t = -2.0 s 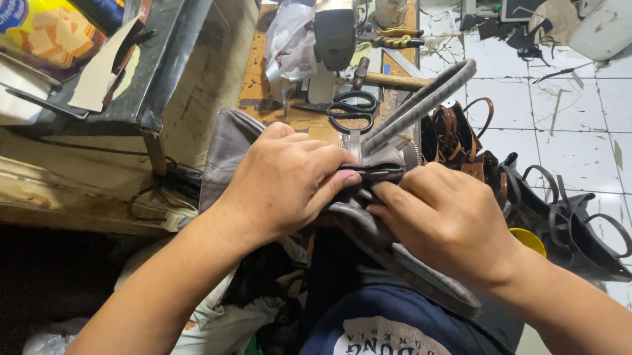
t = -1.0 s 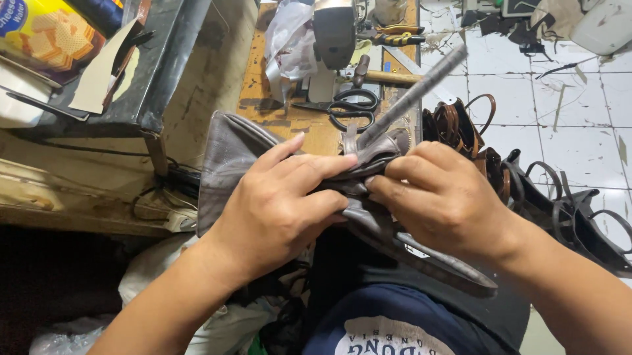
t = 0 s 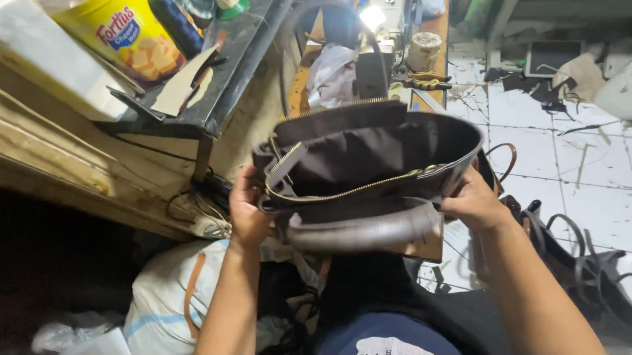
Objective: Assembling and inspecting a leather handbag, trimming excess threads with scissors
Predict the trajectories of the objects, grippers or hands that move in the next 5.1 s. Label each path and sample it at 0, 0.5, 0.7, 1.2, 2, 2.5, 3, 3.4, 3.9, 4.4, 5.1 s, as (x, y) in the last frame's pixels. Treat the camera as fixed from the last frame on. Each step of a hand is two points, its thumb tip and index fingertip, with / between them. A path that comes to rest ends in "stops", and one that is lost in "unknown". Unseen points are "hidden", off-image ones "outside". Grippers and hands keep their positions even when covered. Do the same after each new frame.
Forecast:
dark brown leather handbag: (360, 173) (367, 181) (353, 176) (328, 169) (302, 164) (318, 160) (324, 160) (318, 162) (309, 177) (321, 179) (321, 205)
left hand: (286, 188)/(265, 163) (302, 217)/(284, 174) (316, 234)/(288, 174) (310, 219)/(286, 171) (281, 212)/(279, 170) (300, 223)/(265, 168) (298, 219)/(282, 177) (302, 219)/(282, 177) (300, 212)/(284, 185) (293, 211)/(290, 190) (315, 246)/(279, 206)
right hand: (431, 206)/(436, 171) (448, 144)/(450, 123) (413, 143)/(415, 130) (322, 201)/(337, 198) (280, 218)/(269, 216) (300, 200)/(296, 195) (311, 194)/(304, 195) (277, 195)/(283, 192) (288, 168)/(284, 167) (290, 178)/(290, 177) (315, 196)/(314, 176)

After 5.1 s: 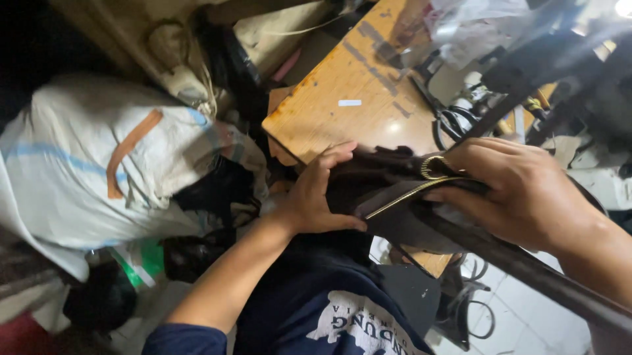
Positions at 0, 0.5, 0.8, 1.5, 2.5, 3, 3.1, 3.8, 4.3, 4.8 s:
dark brown leather handbag: (420, 202) (407, 201) (405, 195) (393, 191) (453, 195) (483, 218) (486, 220) (468, 222) (468, 209) (459, 212)
left hand: (363, 228)/(349, 158) (359, 231)/(352, 170) (371, 199)/(370, 184) (366, 188)/(365, 179) (385, 198)/(391, 163) (390, 196)/(399, 171) (397, 200)/(400, 172) (378, 206)/(369, 176) (394, 221)/(376, 153) (384, 197)/(378, 157)
right hand: (433, 196)/(446, 168) (453, 204)/(452, 184) (438, 211)/(433, 184) (419, 208)/(406, 171) (415, 216)/(412, 153) (417, 214)/(416, 171) (418, 219)/(417, 173) (416, 219)/(414, 173) (630, 186)/outside (540, 241)/(550, 219)

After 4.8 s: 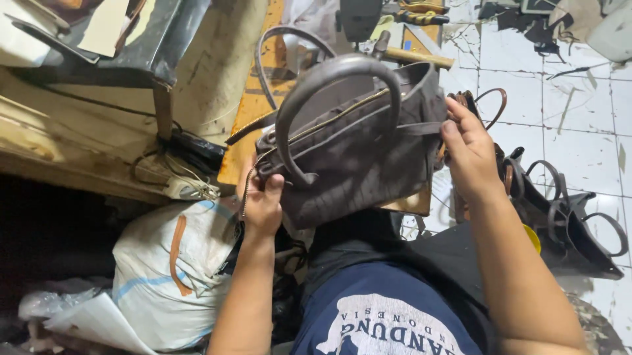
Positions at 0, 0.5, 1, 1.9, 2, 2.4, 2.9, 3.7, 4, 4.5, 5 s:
dark brown leather handbag: (355, 148) (261, 165) (314, 166) (353, 159) (360, 158) (368, 156) (369, 148) (372, 141) (375, 142) (380, 137) (369, 141)
left hand: (279, 175)/(265, 151) (236, 247)/(195, 247) (347, 238)/(360, 219) (353, 159)/(378, 126) (372, 179)/(387, 126) (392, 149)/(423, 107) (403, 131)/(413, 114) (416, 114)/(390, 105) (419, 116)/(387, 105) (422, 120)/(405, 110) (370, 119)/(378, 65)
right hand: (450, 123)/(449, 99) (364, 235)/(359, 214) (356, 221)/(379, 157) (388, 171)/(398, 140) (396, 165)/(403, 143) (421, 144)/(427, 129) (424, 139)/(426, 115) (442, 137)/(445, 119) (432, 139)/(445, 114) (445, 147)/(443, 156) (435, 108)/(435, 72)

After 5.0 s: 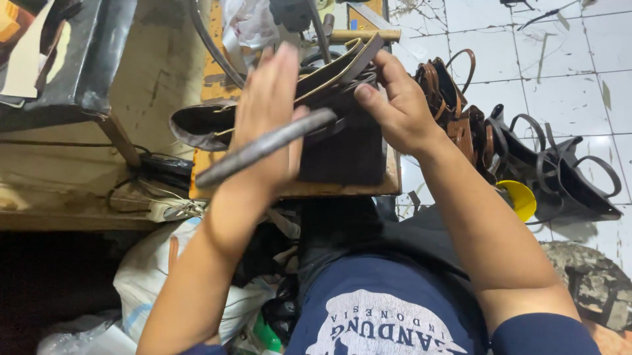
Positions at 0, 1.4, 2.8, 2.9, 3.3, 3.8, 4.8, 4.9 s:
dark brown leather handbag: (306, 133) (295, 117) (297, 122) (295, 123) (293, 134) (288, 160) (274, 148) (278, 147)
left hand: (301, 111)/(291, 54) (199, 101)/(197, 112) (202, 135)/(206, 138) (208, 142)/(207, 139) (198, 168)/(198, 141) (252, 255)/(217, 214) (248, 176)/(190, 129) (232, 153)/(234, 137)
right hand: (360, 87)/(358, 49) (385, 111)/(392, 79) (367, 112)/(397, 60) (370, 112)/(398, 59) (374, 108)/(391, 64) (352, 79)/(353, 54) (377, 114)/(404, 51) (384, 125)/(417, 41)

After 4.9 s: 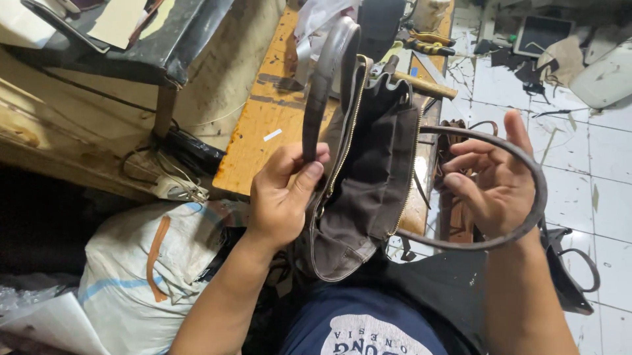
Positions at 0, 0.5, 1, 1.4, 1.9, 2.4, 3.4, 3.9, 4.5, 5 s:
dark brown leather handbag: (363, 173) (359, 181) (374, 197) (363, 174) (342, 154) (327, 133) (357, 127) (362, 127) (375, 133) (414, 135)
left hand: (317, 165)/(323, 150) (298, 178)/(301, 138) (353, 120)/(364, 108) (318, 70)/(328, 61) (329, 36)/(318, 20) (272, 121)/(264, 91) (414, 176)/(407, 178) (426, 188)/(408, 167) (453, 168)/(422, 172) (464, 202)/(474, 188)
right hand: (451, 178)/(516, 117) (465, 74)/(467, 74) (393, 62)/(411, 13) (393, 186)/(384, 144) (346, 247)/(354, 217) (340, 220)/(391, 160) (428, 180)/(430, 160) (400, 217)/(421, 210) (402, 238)/(409, 231) (484, 269)/(485, 256)

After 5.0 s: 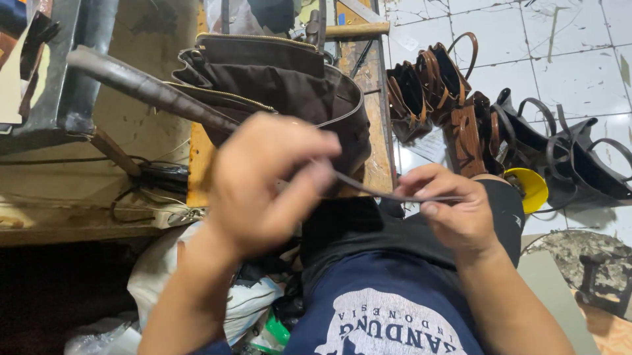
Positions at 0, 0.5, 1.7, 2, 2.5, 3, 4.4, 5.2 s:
dark brown leather handbag: (281, 108) (254, 130) (254, 112) (249, 114) (251, 113) (256, 111) (283, 120) (246, 114)
left hand: (324, 166)/(332, 148) (296, 211)/(286, 201) (264, 166)/(265, 157) (281, 161)/(274, 161) (287, 146)/(286, 158) (292, 158)/(294, 144) (283, 136)/(281, 146) (210, 148)/(199, 152)
right hand: (425, 211)/(422, 198) (329, 156)/(321, 130) (313, 131)/(312, 125) (318, 124)/(317, 119) (319, 126)/(318, 122) (324, 125)/(320, 122) (338, 192)/(340, 191) (222, 223)/(253, 182)

